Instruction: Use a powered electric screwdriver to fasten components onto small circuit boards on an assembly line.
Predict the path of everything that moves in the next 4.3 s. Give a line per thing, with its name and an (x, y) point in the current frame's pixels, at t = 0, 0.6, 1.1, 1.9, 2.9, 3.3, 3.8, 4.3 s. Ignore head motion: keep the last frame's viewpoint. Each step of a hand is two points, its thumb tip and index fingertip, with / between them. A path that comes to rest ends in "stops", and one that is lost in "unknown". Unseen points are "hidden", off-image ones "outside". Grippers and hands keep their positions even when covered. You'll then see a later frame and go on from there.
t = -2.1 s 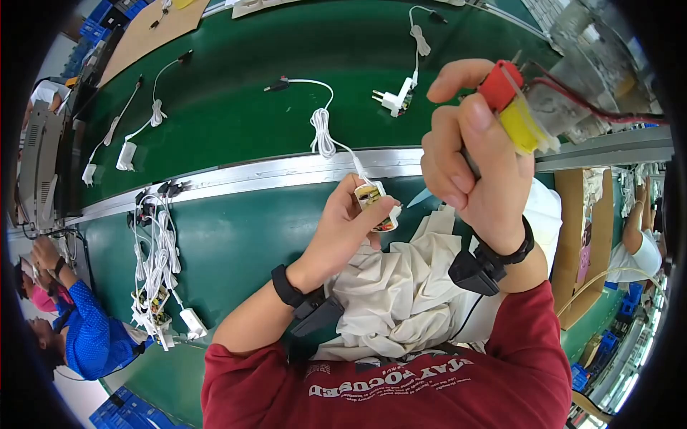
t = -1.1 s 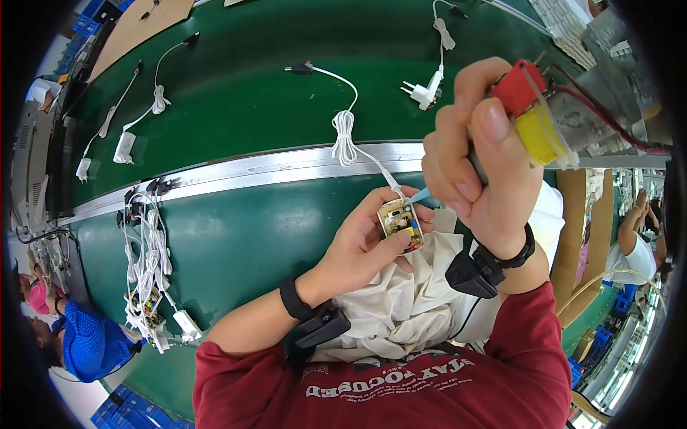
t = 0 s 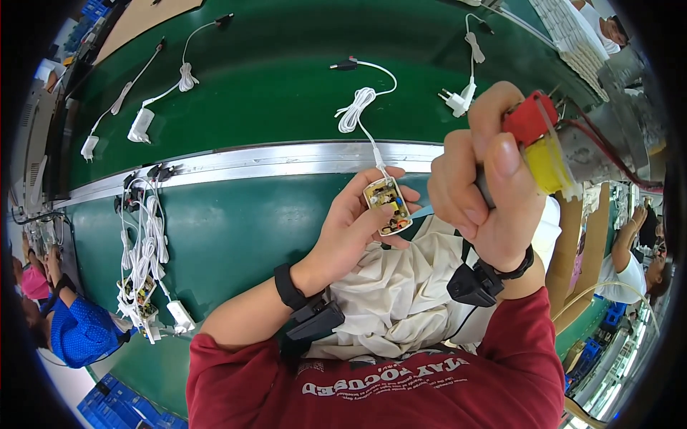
motorized dispenser tool with red switch and blue tip: (542, 165) (527, 185) (532, 183) (591, 228) (564, 136) (539, 145) (540, 165) (529, 183)
white power adapter with open circuit board: (388, 206) (394, 210) (389, 161) (377, 79) (421, 82) stops
white power adapter with open circuit board: (141, 124) (141, 124) (141, 124) (141, 124) (406, 229) (398, 227) (383, 211) (378, 211)
right hand: (514, 135)/(471, 128) (481, 167)/(449, 145) (490, 164)/(453, 142) (576, 186)/(508, 141) (531, 89)/(478, 78) (504, 101)/(475, 116) (509, 123)/(464, 122) (496, 142)/(462, 147)

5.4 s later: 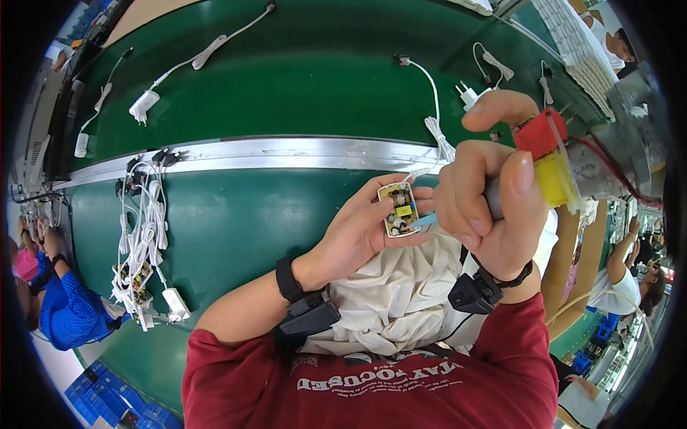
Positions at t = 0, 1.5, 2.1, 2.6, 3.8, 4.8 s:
motorized dispenser tool with red switch and blue tip: (552, 179) (592, 216) (551, 141) (533, 144) (523, 177) (570, 214)
white power adapter with open circuit board: (399, 209) (452, 114) (452, 114) (452, 114) (452, 114) hidden
white power adapter with open circuit board: (144, 105) (302, 168) (416, 220) (406, 214) (389, 206) (418, 171)
left hand: (391, 197)/(412, 178) (307, 119)/(308, 120) (421, 224)/(430, 190) (414, 223)/(424, 190) (390, 205)/(407, 176) (423, 164)/(439, 139)
right hand: (534, 152)/(471, 113) (562, 182)/(518, 158) (517, 103)/(488, 106) (504, 107)/(480, 121) (504, 136)/(461, 133) (566, 189)/(489, 142)

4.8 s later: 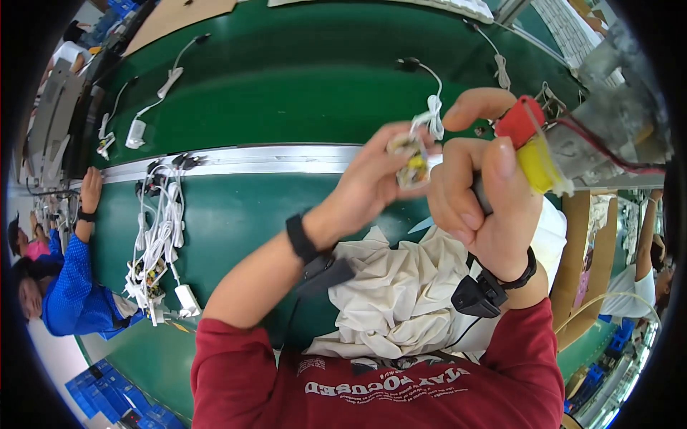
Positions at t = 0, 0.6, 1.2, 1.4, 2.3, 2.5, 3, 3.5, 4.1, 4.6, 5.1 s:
motorized dispenser tool with red switch and blue tip: (535, 165) (501, 292) (421, 365) (453, 334) (562, 132) (535, 110) (502, 112) (496, 133) (483, 142) (471, 150) (538, 150)
white power adapter with open circuit board: (410, 161) (388, 142) (388, 142) (388, 142) (388, 142) (388, 142) (388, 142) (388, 142) (388, 142) hidden hidden
white power adapter with open circuit board: hidden (136, 351) (123, 345) (88, 348) (398, 180) (415, 208) (405, 203) (389, 191) (393, 193) (393, 193) (419, 98)
left hand: (414, 154)/(431, 133) (213, 250)/(194, 221) (133, 336)/(125, 335) (82, 326)/(91, 315) (397, 166)/(397, 151) (420, 209)/(425, 183) (413, 211)/(421, 177) (392, 191)/(403, 166) (383, 181)/(405, 167) (374, 177)/(406, 168) (419, 125)/(417, 94)
right hand: (517, 134)/(452, 114) (460, 240)/(399, 214) (374, 310)/(337, 278) (406, 275)/(357, 249) (517, 99)/(494, 103) (498, 75)/(475, 85) (471, 82)/(453, 98) (470, 100)/(449, 111) (457, 110)/(436, 122) (445, 128)/(419, 115) (507, 106)/(455, 91)

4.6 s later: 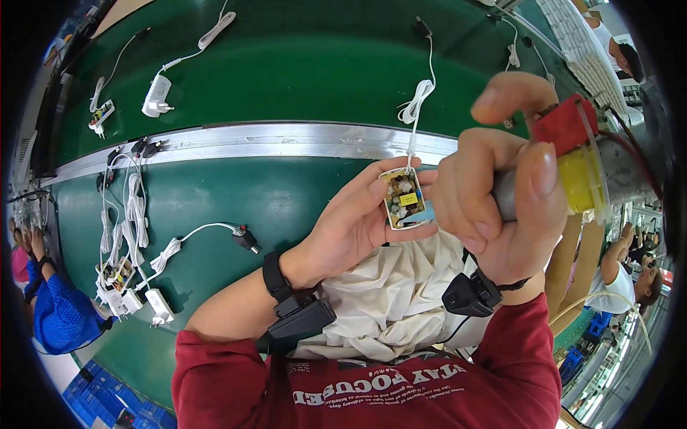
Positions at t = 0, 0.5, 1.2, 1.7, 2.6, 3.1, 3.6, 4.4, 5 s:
motorized dispenser tool with red switch and blue tip: (576, 180) (648, 201) (651, 198) (611, 136) (603, 171) (591, 184) (573, 213) (643, 232) (653, 276)
white power adapter with open circuit board: (405, 197) (439, 76) (493, 111) (493, 111) (493, 111) (493, 111) (493, 111) (493, 111) hidden
white power adapter with open circuit board: (158, 95) (158, 95) (257, 110) (417, 231) (392, 202) (387, 208) (395, 216) (445, 76) (453, 92)
white power adapter with open circuit board: (101, 116) (101, 116) (101, 116) (101, 116) (101, 116) (101, 116) (101, 116) (101, 116) (197, 91)
left hand: (383, 177)/(419, 164) (436, 110)/(436, 71) (262, 81)/(255, 87) (429, 236)/(434, 196) (399, 202)/(409, 172) (387, 199)/(404, 172) (373, 193)/(413, 177) (444, 98)/(444, 67) (147, 79)/(130, 77)
right hand: (557, 140)/(482, 101) (649, 141)/(565, 81) (639, 137)/(592, 105) (585, 79)/(531, 64) (580, 113)/(521, 109) (572, 131)/(505, 115) (548, 189)/(492, 161) (655, 176)/(552, 105) (665, 240)/(595, 161)

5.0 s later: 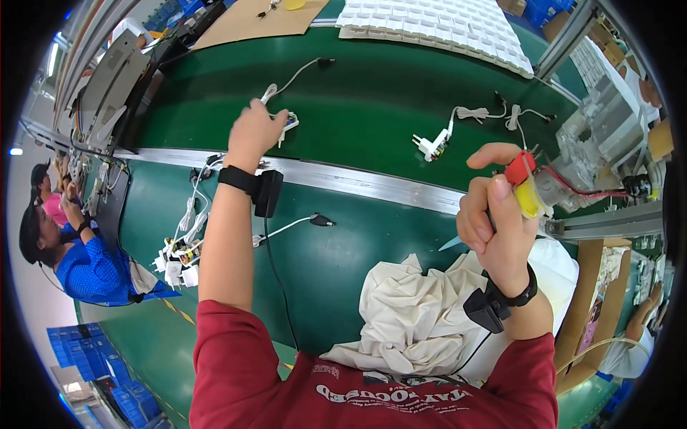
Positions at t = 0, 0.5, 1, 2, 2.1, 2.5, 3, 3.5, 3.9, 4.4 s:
motorized dispenser tool with red switch and blue tip: (526, 198) (520, 181) (515, 168) (510, 173) (509, 174) (507, 176) (506, 185) (503, 187) (495, 194) (499, 189)
white power adapter with open circuit board: (284, 123) (406, 210) (432, 240) (427, 237) (428, 239) (427, 237) (426, 235) (425, 236) (433, 237) (434, 236)
left hand: (288, 108)/(274, 101) (409, 195)/(412, 191) (439, 242)/(447, 217) (430, 233)/(438, 210) (431, 234)/(439, 212) unknown

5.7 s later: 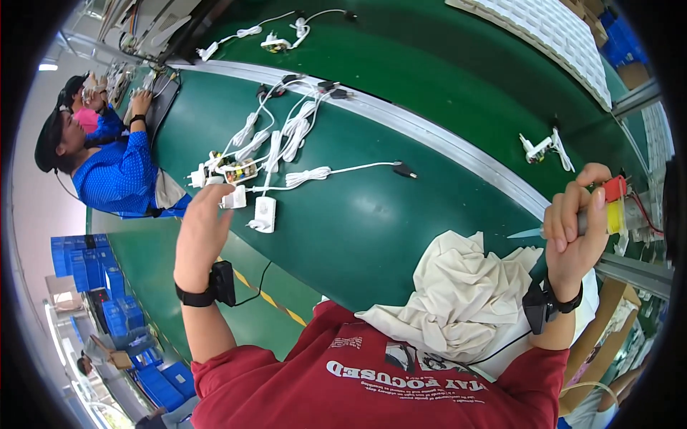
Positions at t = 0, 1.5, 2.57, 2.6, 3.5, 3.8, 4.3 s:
motorized dispenser tool with red switch and blue tip: (614, 217) (631, 177) (610, 175) (609, 176) (598, 180) (597, 179) (624, 186)
white power adapter with open circuit board: (233, 197) (530, 213) (514, 201) (513, 199) (518, 202) (516, 200) (557, 151)
left hand: (230, 207)/(231, 186) (537, 199)/(540, 192) (522, 201)/(529, 190) (521, 199)/(528, 189) (519, 192)/(531, 187) (518, 190)/(530, 187) (560, 166)/(568, 156)
right hand: (603, 186)/(583, 177) (621, 151)/(606, 145) (603, 154)/(589, 153) (602, 155)/(588, 155) (590, 164)/(577, 168) (591, 161)/(572, 153) (621, 162)/(596, 150)

